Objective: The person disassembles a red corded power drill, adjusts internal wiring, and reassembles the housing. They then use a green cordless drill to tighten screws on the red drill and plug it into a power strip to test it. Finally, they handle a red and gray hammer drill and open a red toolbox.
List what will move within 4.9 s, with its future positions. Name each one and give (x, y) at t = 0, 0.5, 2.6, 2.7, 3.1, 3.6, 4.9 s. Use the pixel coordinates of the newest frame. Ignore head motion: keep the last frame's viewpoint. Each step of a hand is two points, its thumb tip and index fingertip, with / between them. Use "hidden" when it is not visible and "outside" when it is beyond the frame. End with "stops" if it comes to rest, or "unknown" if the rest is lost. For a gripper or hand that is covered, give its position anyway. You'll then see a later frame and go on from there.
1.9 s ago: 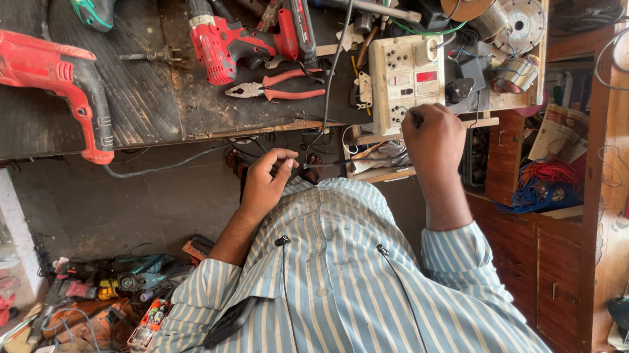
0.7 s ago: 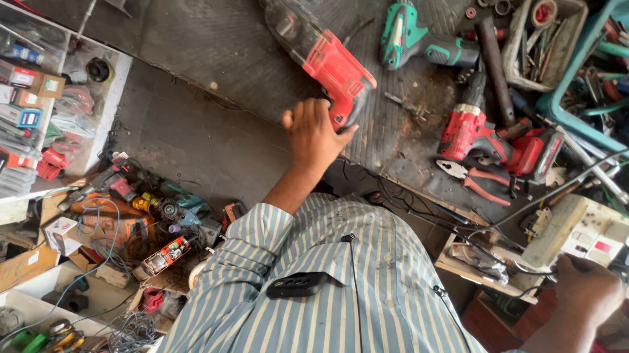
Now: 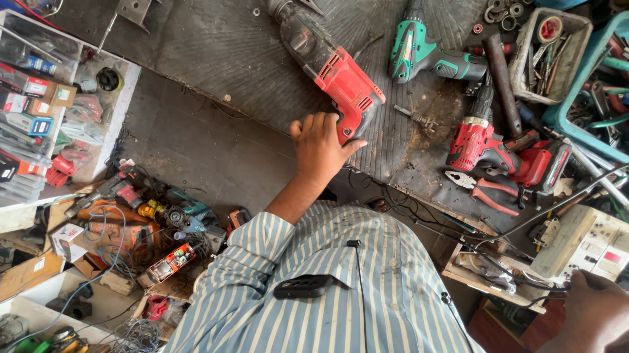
gray drill power cord: (413, 216) (407, 209) (337, 210) (351, 175) (313, 159) (320, 192) (319, 176)
left hand: (361, 141)/(336, 122) (381, 184)/(374, 180) (132, 80)/(135, 81) (213, 159)/(210, 157) (333, 205)/(338, 207) (323, 149)/(323, 158) (307, 132)/(316, 143)
right hand: (577, 274)/(581, 273) (462, 261)/(468, 252) (356, 203)/(349, 216) (357, 195)/(351, 200) (319, 189)/(324, 182) (314, 225)/(310, 211) (327, 180)/(334, 183)

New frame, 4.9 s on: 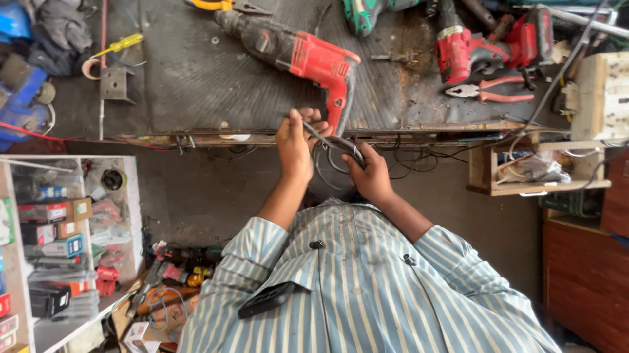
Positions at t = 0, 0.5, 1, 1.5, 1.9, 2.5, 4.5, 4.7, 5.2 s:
red corded drill: (309, 57) (309, 57) (309, 57) (309, 57) (309, 55) (330, 53) hidden hidden hidden
gray drill power cord: (336, 149) (349, 152) (358, 164) (341, 146) (346, 117) (366, 119) hidden hidden hidden
left hand: (308, 112)/(320, 119) (355, 168)/(322, 121) (345, 178)/(358, 166) (334, 148)/(325, 123) (350, 103)/(324, 86) (362, 118)/(355, 103) unknown
right hand: (345, 151)/(352, 150) (360, 165)/(355, 168) (368, 147)/(373, 139) (353, 144)/(361, 124) (392, 121)/(407, 110) (435, 294)/(435, 301) outside outside outside

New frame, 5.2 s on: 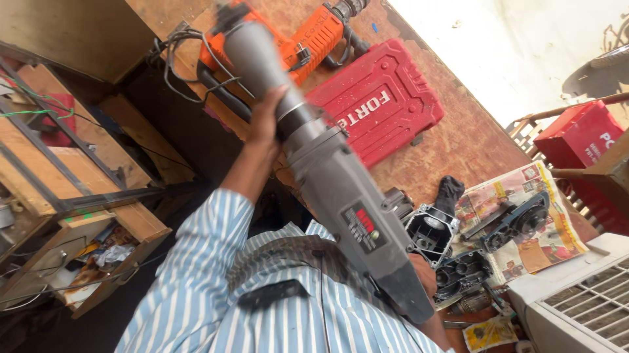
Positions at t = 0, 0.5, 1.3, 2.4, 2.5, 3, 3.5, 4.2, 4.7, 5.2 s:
gray and red demolition hammer: (344, 201) (210, 307) outside outside outside outside outside outside stops
gray hammer power cord: hidden (192, 137) (192, 137) (192, 137) (192, 137) (192, 137) (192, 137) outside outside outside
left hand: (281, 86)/(289, 85) (61, 345)/(91, 308) outside outside outside outside outside outside outside outside
right hand: (389, 273)/(394, 265) (308, 306)/(292, 279) outside outside outside outside outside outside outside/(47, 348) (49, 319)/(40, 307)

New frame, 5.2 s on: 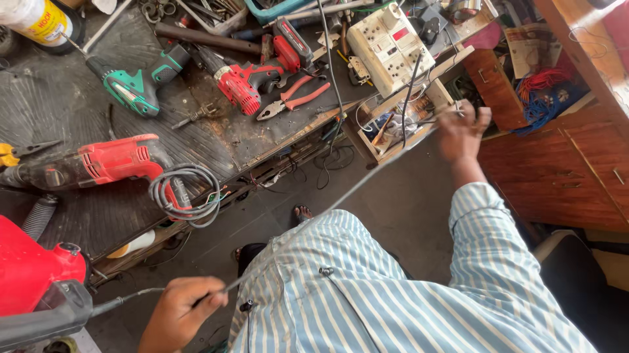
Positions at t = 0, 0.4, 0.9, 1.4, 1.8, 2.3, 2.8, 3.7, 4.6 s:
gray and red demolition hammer: (25, 275) (25, 275) (25, 275) (25, 275) (25, 275) (25, 275) (25, 275) outside outside
gray hammer power cord: (329, 208) (331, 219) (263, 245) (225, 249) (152, 321) (144, 311) (133, 342) (64, 352) (63, 324)
left hand: (217, 296)/(217, 297) (131, 340)/(140, 338) (153, 303)/(176, 305) (252, 265)/(234, 247) outside (196, 320)/(203, 290) outside (27, 348)/(58, 321) outside
right hand: (444, 125)/(436, 114) (488, 101)/(486, 106) (393, 194)/(412, 199) (264, 277)/(253, 260) (295, 224)/(290, 218) (241, 298)/(243, 283) (221, 250)/(223, 245) (73, 315)/(66, 311) outside

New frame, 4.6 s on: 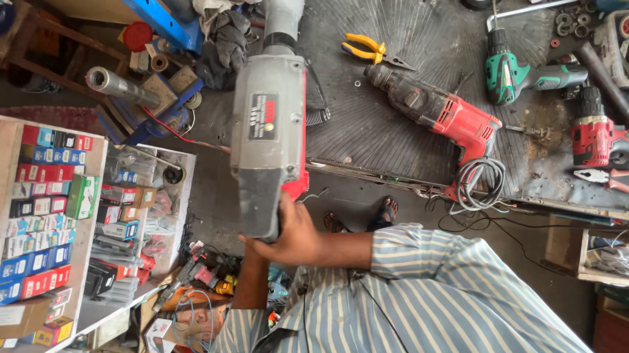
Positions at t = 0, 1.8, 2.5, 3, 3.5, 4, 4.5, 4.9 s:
red corded drill: (456, 118) (456, 118) (456, 118) (454, 109) (445, 109) (445, 109) (445, 109) hidden
gray drill power cord: (480, 183) (480, 183) (473, 183) (478, 163) (480, 165) (480, 165) (480, 165) hidden
gray and red demolition hammer: (270, 118) (215, 133) (215, 133) (215, 133) (215, 133) (215, 133) hidden hidden
left hand: (253, 215)/(269, 192) (467, 201)/(456, 171) (479, 183)/(455, 167) (473, 159)/(460, 140) (450, 160)/(444, 145) (529, 237)/(534, 233) (510, 296)/(492, 284) (622, 314)/(605, 309)

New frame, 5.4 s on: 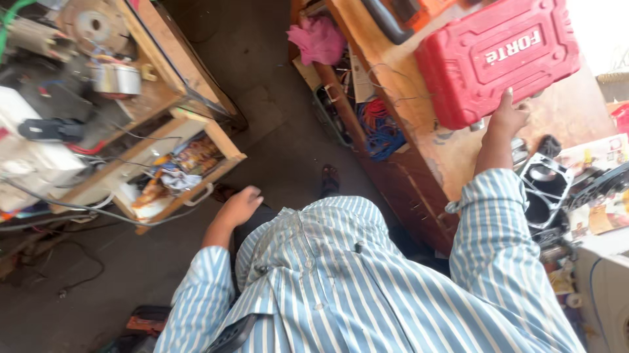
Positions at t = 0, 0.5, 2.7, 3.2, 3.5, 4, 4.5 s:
red plastic tool case: (501, 54) (504, 67) (498, 102) (542, 91) (525, 88) (505, 84) (505, 84)
bundle of colored wires: hidden hidden (437, 88) (489, 47) (492, 20) outside outside
steel chisel bit: hidden hidden hidden (547, 96) (547, 96) (544, 83) outside
left hand: (271, 193)/(266, 186) (436, 131)/(417, 111) (446, 112)/(480, 84) (486, 65)/(505, 45) unknown
right hand: (504, 73)/(517, 79) (481, 86)/(470, 95) outside outside unknown

